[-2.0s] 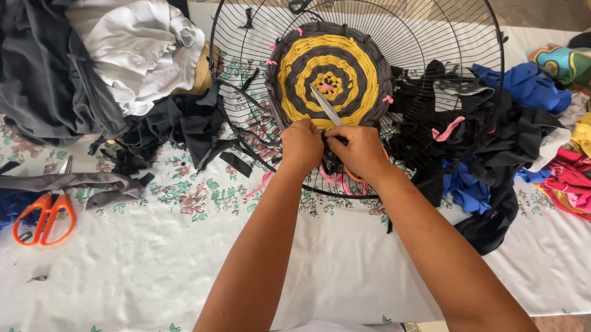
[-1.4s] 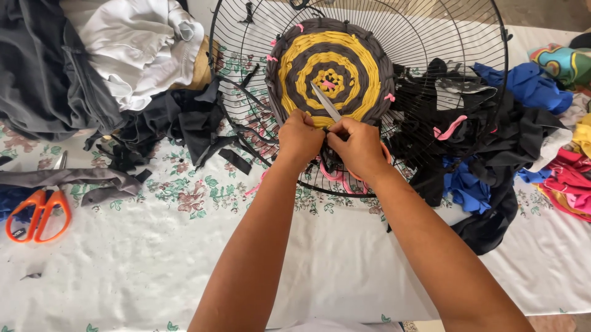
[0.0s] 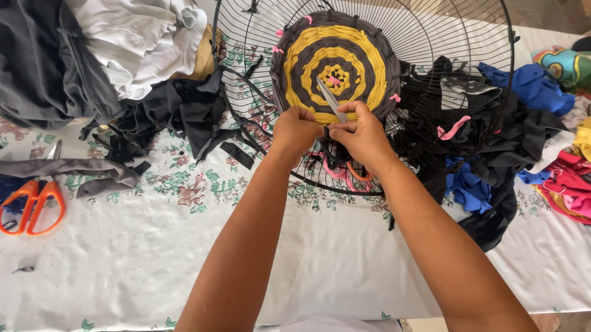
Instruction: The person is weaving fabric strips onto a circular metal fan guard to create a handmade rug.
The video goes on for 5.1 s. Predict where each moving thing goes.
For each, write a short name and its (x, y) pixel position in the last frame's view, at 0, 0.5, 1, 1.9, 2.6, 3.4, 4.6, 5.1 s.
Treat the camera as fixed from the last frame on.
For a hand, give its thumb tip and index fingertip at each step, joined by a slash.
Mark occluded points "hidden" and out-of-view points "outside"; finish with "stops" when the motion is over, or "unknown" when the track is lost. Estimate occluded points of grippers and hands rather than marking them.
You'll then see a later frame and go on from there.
black fabric strip: (326, 132) (323, 131) (326, 132) (323, 131) (326, 134) (327, 138) (330, 146) (331, 148)
left hand: (322, 131)/(313, 122) (316, 127)/(311, 113) (318, 132)/(320, 128) (312, 123)/(303, 125) (318, 128)/(324, 131) (316, 148)/(317, 146) (323, 132)/(311, 132) (328, 133)/(309, 129)
right hand: (331, 132)/(337, 110) (327, 130)/(342, 98) (332, 126)/(343, 102) (331, 126)/(341, 104) (324, 125)/(332, 112) (334, 136)/(330, 128) (333, 166)/(345, 155) (342, 163)/(339, 159)

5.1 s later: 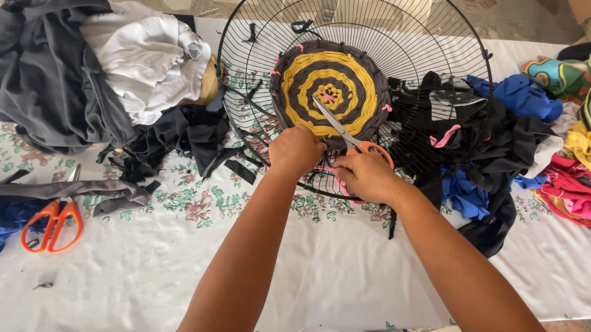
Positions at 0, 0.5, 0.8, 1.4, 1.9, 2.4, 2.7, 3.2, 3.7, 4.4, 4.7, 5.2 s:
black fabric strip: (326, 160) (345, 141) (340, 150) (344, 134) (338, 134) (336, 128) (338, 129) (334, 132) (331, 134) (330, 137) stops
left hand: (323, 147)/(305, 144) (335, 155)/(328, 152) (341, 160)/(342, 154) (326, 144)/(338, 137) (328, 141)/(339, 129) (328, 137)/(340, 126) (333, 135)/(343, 126) (330, 136)/(338, 129) (326, 136)/(330, 125) (323, 136)/(328, 127) stops
right hand: (337, 174)/(334, 170) (366, 137)/(351, 131) (348, 132)/(345, 114) (351, 146)/(349, 154) (391, 119)/(399, 116) (344, 133)/(341, 124) (337, 142)/(332, 132) (332, 141)/(329, 141) (332, 144)/(332, 145) (325, 151)/(338, 151) (331, 149)/(341, 149) (321, 153)/(332, 155)

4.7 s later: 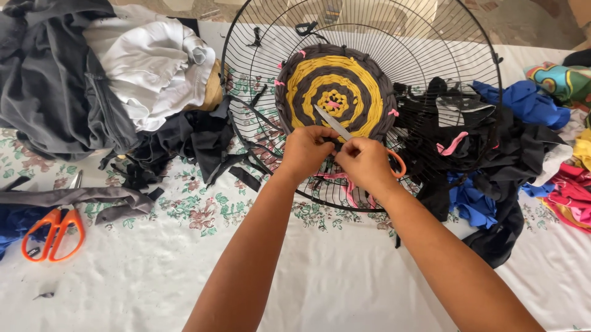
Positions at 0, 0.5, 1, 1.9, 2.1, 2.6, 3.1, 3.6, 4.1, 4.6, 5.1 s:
black fabric strip: (336, 145) (334, 147) (338, 147) (345, 150) (335, 156) (331, 165) (329, 166) (335, 163) (322, 153) (336, 151) (331, 147)
left hand: (328, 146)/(333, 136) (327, 147)/(331, 137) (331, 145)/(332, 138) (335, 146)/(334, 142) (329, 143)/(333, 139) (322, 137)/(331, 133) (310, 129)/(319, 121) (327, 150)/(319, 145) (324, 138)/(326, 151) (327, 145)/(323, 140) (326, 149)/(321, 146)
right hand: (336, 157)/(346, 157) (326, 161)/(337, 163) (344, 155)/(346, 144) (347, 157)/(359, 147) (339, 170)/(344, 165) (344, 197)/(350, 201) (348, 198)/(355, 200) (347, 175)/(341, 168) (327, 154)/(327, 148) (335, 134)/(329, 137) (328, 156)/(322, 140)

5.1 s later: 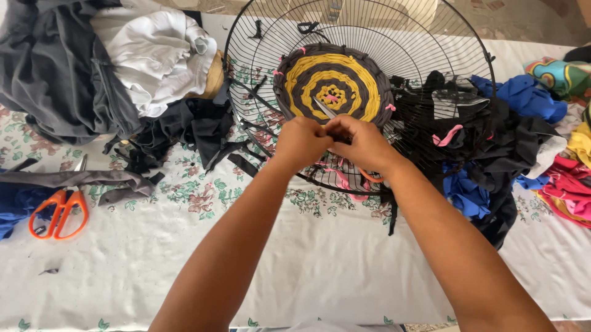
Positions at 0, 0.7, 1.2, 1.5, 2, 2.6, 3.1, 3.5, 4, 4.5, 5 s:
orange-handled scissors with long blades: (339, 123) (339, 123) (339, 123) (339, 123) (339, 123) (339, 123) (339, 123) (339, 123) (349, 136) (389, 131) (393, 144)
black fabric strip: (332, 139) (331, 147) (334, 146) (337, 141) (340, 148) (342, 147) (340, 145) (341, 145) (348, 147) (333, 147) (318, 146)
left hand: (328, 142)/(323, 139) (326, 145)/(325, 151) (325, 142)/(322, 148) (332, 144)/(327, 148) (332, 144)/(326, 148) (310, 149)/(313, 150) (302, 152)/(308, 145) (305, 151)/(307, 146) (329, 157)/(333, 151) (347, 155)/(324, 148) (318, 148)/(315, 134)
right hand: (329, 148)/(324, 133) (328, 156)/(332, 151) (350, 157)/(349, 153) (345, 153)/(362, 157) (350, 156)/(360, 166) (362, 147)/(369, 150) (373, 147)/(382, 152) (372, 146)/(379, 150) (369, 160)/(369, 132) (411, 145)/(400, 128) (412, 154)/(401, 142)

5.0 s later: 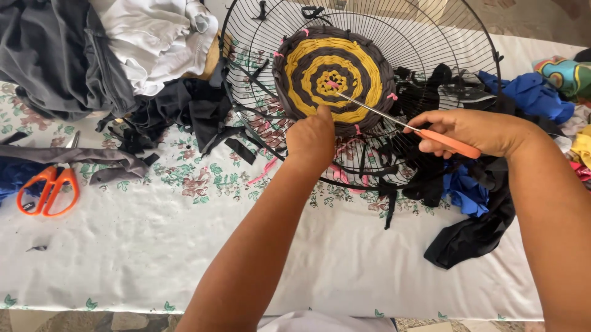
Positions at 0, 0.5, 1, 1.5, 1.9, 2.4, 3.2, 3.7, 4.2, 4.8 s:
orange-handled scissors with long blades: (410, 128) (380, 146) (360, 148) (339, 144) (332, 143) (357, 134) (355, 149) (332, 147) (374, 150) (359, 99)
black fabric strip: (321, 133) (306, 132) (295, 129) (302, 134) (302, 136) (306, 141) (298, 145) (298, 147) (278, 131) hidden
left hand: (321, 135)/(319, 121) (290, 137)/(290, 135) (289, 123)/(287, 120) (297, 137)/(297, 134) (296, 139)/(298, 140) (310, 150)/(291, 144) (287, 148)/(288, 151) (289, 152)/(290, 153) (287, 128)/(286, 122) (383, 137)/(391, 131)
right hand: (418, 146)/(407, 134) (394, 154)/(378, 153) (388, 156)/(369, 165) (359, 148)/(343, 162) (344, 152)/(334, 162) (378, 151)/(358, 147) (376, 163)/(361, 164) (355, 159)/(344, 163) (396, 172)/(380, 164) (376, 130)/(377, 115)

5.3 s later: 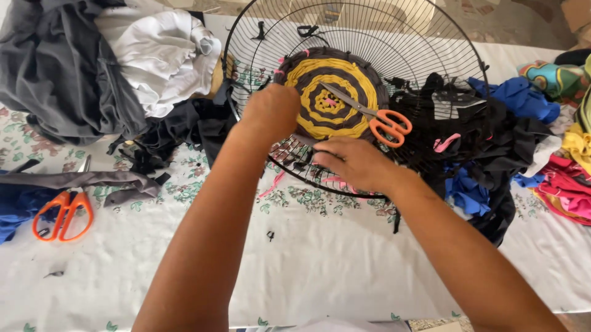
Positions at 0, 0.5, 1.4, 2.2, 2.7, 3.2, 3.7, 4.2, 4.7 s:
black wire fan guard with woven rug: (341, 94) (342, 92) (350, 95) (356, 98) (358, 98) (357, 98) (363, 91) stops
black fabric strip: hidden hidden (342, 186) (343, 190) (345, 191) (351, 194) (343, 177) (337, 176) (335, 174)
left hand: (289, 121)/(286, 111) (282, 142)/(298, 144) (336, 190)/(336, 187) (336, 186)/(336, 186) (340, 195)/(338, 193) (354, 200)/(351, 190) (336, 175)/(338, 162) (328, 173)/(326, 156) (328, 175)/(324, 159)
right hand: (318, 160)/(318, 143) (345, 195)/(334, 177) (354, 186)/(348, 176) (346, 186)/(343, 145) (348, 190)/(341, 147) (361, 193)/(344, 152) (355, 176)/(337, 144) (340, 178)/(344, 134) (338, 179)/(358, 124)

